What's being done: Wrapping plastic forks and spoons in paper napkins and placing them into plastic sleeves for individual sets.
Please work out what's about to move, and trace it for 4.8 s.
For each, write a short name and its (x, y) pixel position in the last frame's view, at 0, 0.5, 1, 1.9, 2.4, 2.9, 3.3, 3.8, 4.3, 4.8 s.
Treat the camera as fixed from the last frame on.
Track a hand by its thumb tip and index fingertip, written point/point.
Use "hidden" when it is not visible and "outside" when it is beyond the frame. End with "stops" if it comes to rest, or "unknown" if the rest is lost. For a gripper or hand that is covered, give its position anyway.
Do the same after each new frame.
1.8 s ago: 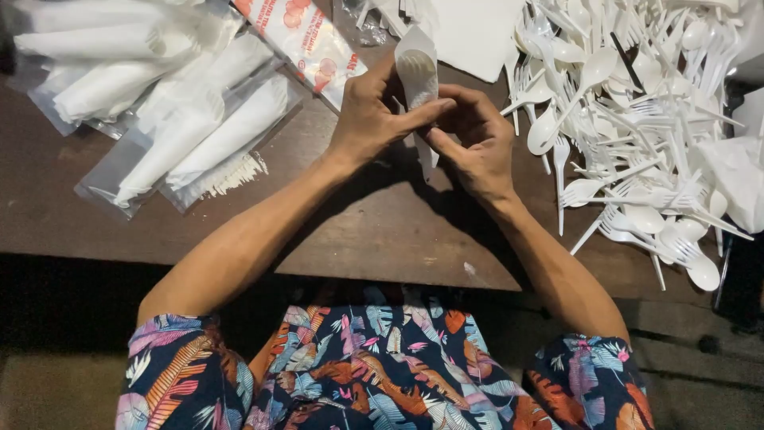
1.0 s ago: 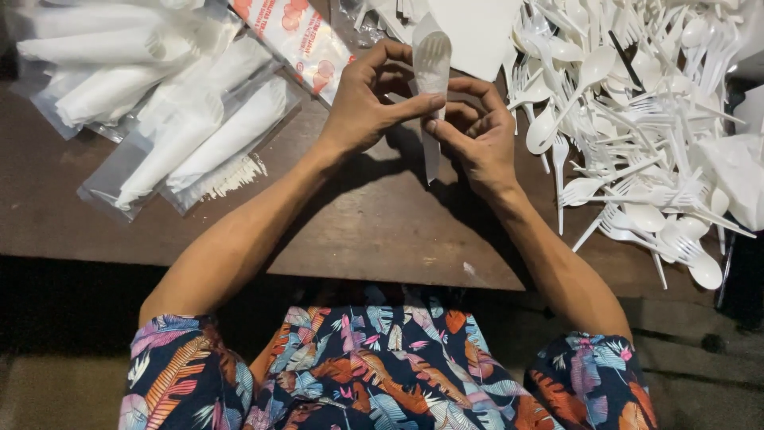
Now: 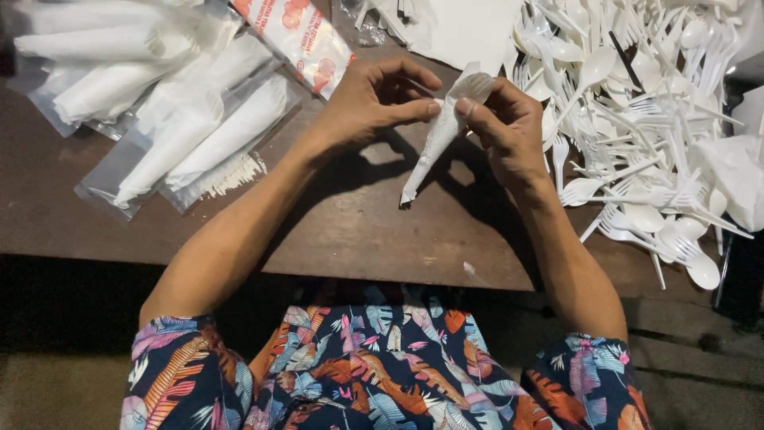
napkin-wrapped plastic fork and spoon: (444, 129) (443, 117) (438, 158) (442, 136) (432, 134) (430, 141) (432, 161) (432, 167) (422, 165) (422, 165)
left hand: (437, 111)/(437, 91) (449, 114)/(442, 90) (446, 147)/(446, 134) (422, 149)/(449, 112) (416, 148)/(438, 86) (431, 127)/(435, 90) (436, 153)/(443, 124) (437, 179)/(433, 159) (365, 90)/(354, 84) (361, 115)/(352, 90)
right hand: (460, 105)/(462, 96) (463, 100)/(471, 93) (454, 147)/(457, 140) (458, 134)/(460, 105) (456, 135)/(467, 90) (456, 138)/(464, 96) (451, 158)/(450, 136) (452, 147)/(456, 131) (464, 126)/(467, 113) (448, 126)/(450, 117)

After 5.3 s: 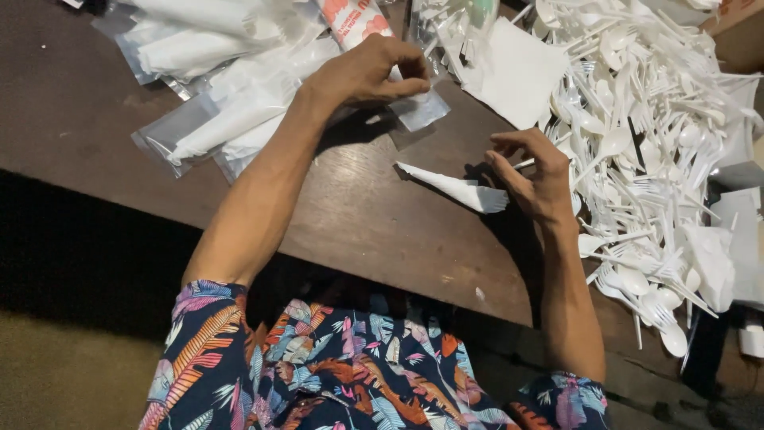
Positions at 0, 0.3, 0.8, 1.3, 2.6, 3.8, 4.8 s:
clear plastic sleeve: (406, 93) (425, 68) (482, 69) (492, 50) (453, 87) (446, 117) (443, 106)
left hand: (426, 87)/(420, 84) (443, 70)/(434, 73) (464, 95)/(465, 91) (448, 68)/(442, 63) (473, 102)/(480, 24) (467, 86)/(480, 84) (467, 68)/(469, 94)
right hand: (489, 155)/(494, 137) (462, 113)/(500, 47) (518, 61)/(527, 61) (551, 42)/(550, 37) (501, 69)/(503, 63) (510, 90)/(517, 73) (540, 67)/(533, 47)

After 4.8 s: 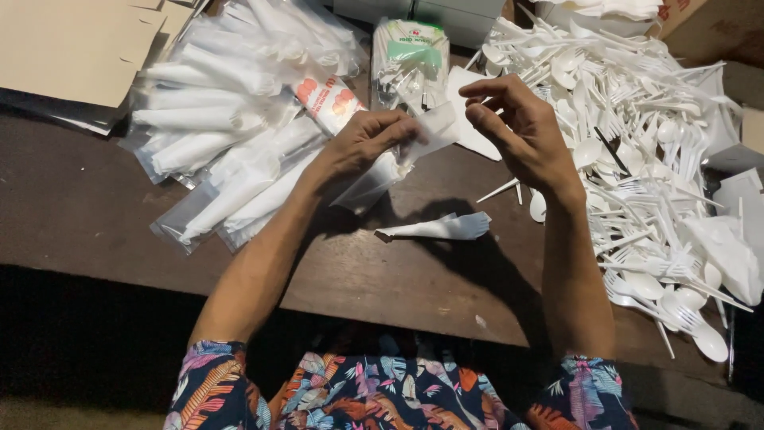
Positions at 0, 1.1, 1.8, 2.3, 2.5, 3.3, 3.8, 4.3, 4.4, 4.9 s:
clear plastic sleeve: (400, 155) (414, 152) (419, 144) (400, 162) (405, 149) (410, 153) (407, 151) (404, 147) (406, 147) (402, 155)
left hand: (412, 122)/(421, 141) (425, 145)/(426, 129) (423, 147)/(421, 122) (428, 160)/(425, 128) (434, 182)/(427, 92) (422, 200)/(446, 120) (423, 175)/(430, 140) (420, 172)/(423, 136) (420, 174)/(423, 136) (419, 178)/(427, 141)
right hand: (472, 110)/(464, 94) (453, 137)/(470, 149) (471, 120)/(459, 134) (431, 155)/(429, 135) (435, 167)/(431, 127) (432, 175)/(425, 137) (489, 162)/(492, 149) (451, 229)/(444, 210) (447, 234)/(437, 213) (447, 234)/(443, 225)

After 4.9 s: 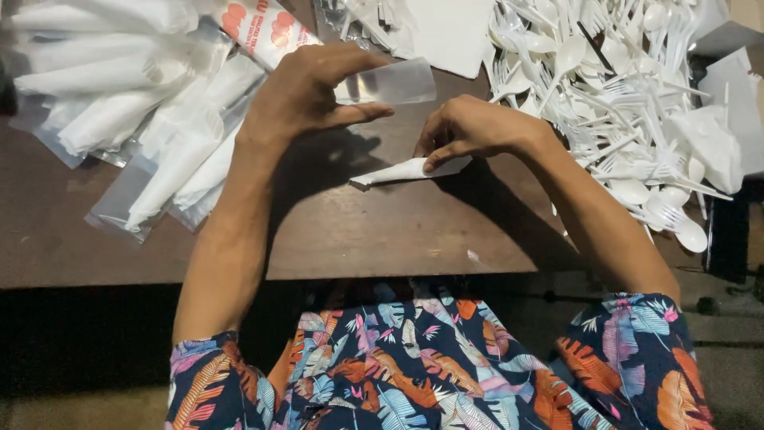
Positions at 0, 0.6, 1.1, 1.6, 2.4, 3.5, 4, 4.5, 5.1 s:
napkin-wrapped plastic fork and spoon: (409, 170) (408, 172) (416, 160) (507, 97) (456, 86) (433, 81) (424, 52) (389, 75) (367, 94)
clear plastic sleeve: (364, 87) (364, 89) (362, 86) (358, 89) (360, 101) (384, 97) (385, 76) (383, 82) (363, 97)
left hand: (388, 112)/(391, 65) (387, 114)/(390, 69) (383, 111)/(387, 65) (374, 117)/(379, 70) (371, 138)/(385, 79) (393, 98)/(399, 71) (387, 75)/(387, 45) (394, 86)/(390, 53) (392, 84)/(386, 47)
right hand: (428, 172)/(422, 162) (427, 178)/(426, 163) (438, 169)/(434, 153) (531, 124)/(531, 90) (491, 100)/(491, 77) (457, 94)/(450, 52) (475, 25)/(482, 14) (430, 52)/(447, 46) (430, 48)/(438, 40)

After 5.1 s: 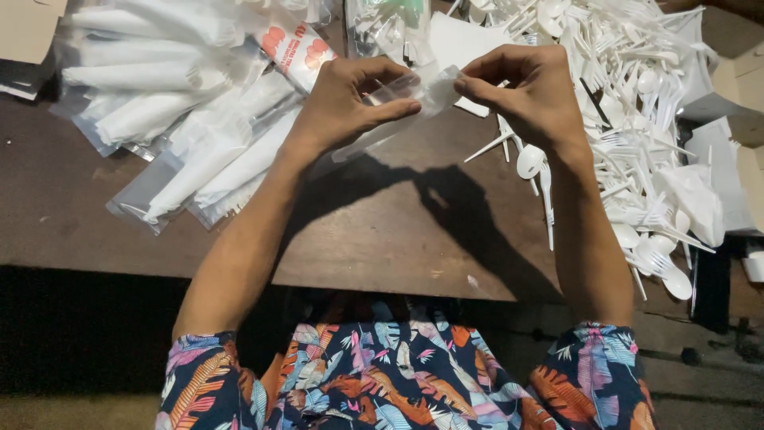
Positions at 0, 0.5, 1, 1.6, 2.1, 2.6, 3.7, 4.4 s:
napkin-wrapped plastic fork and spoon: (392, 117) (381, 125) (381, 129) (365, 143) (355, 148) (357, 153) (363, 143) (379, 156)
clear plastic sleeve: (389, 119) (381, 125) (381, 129) (365, 140) (357, 145) (359, 150) (366, 139) (380, 153)
paper-wrapped toothpick: hidden hidden hidden hidden hidden (387, 71) (468, 106) (419, 122)
left hand: (417, 110)/(415, 79) (415, 84)/(411, 81) (420, 93)/(414, 81) (398, 142)/(389, 118) (382, 155)/(385, 125) (385, 164)/(382, 136) (396, 149)/(400, 116) (410, 161)/(413, 129)
right hand: (454, 83)/(461, 78) (431, 90)/(434, 81) (413, 122)/(422, 105) (424, 120)/(422, 123) (397, 83)/(407, 72) (399, 85)/(402, 81) (493, 110)/(498, 107) (435, 124)/(437, 112)

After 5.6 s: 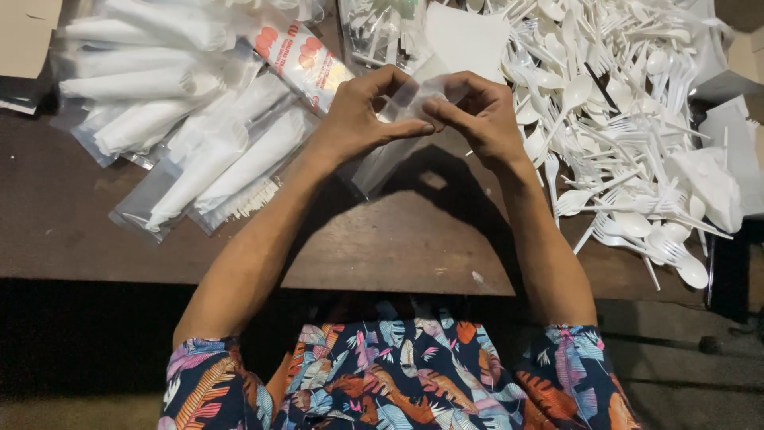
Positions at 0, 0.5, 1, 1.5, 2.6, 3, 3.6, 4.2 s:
napkin-wrapped plastic fork and spoon: (392, 143) (405, 128) (475, 73) (334, 27) hidden hidden hidden hidden
clear plastic sleeve: (392, 143) (405, 128) (476, 70) (336, 25) hidden hidden hidden hidden
red-printed pack of plastic sleeves: (307, 63) (307, 63) (307, 63) (307, 63) (303, 58) (302, 59) (298, 60) (290, 53)
left hand: (428, 130)/(414, 99) (423, 127)/(420, 114) (400, 104)/(394, 99) (409, 131)/(393, 112) (360, 79)/(361, 77) (351, 85)/(358, 78) (343, 75)/(334, 68) (310, 66)/(317, 51)
right hand: (426, 109)/(429, 92) (449, 105)/(449, 96) (535, 51)/(539, 54) (385, 12)/(390, 15) (435, 84)/(447, 53) (445, 79)/(448, 66) (432, 85)/(436, 69) (386, 79)/(382, 70)

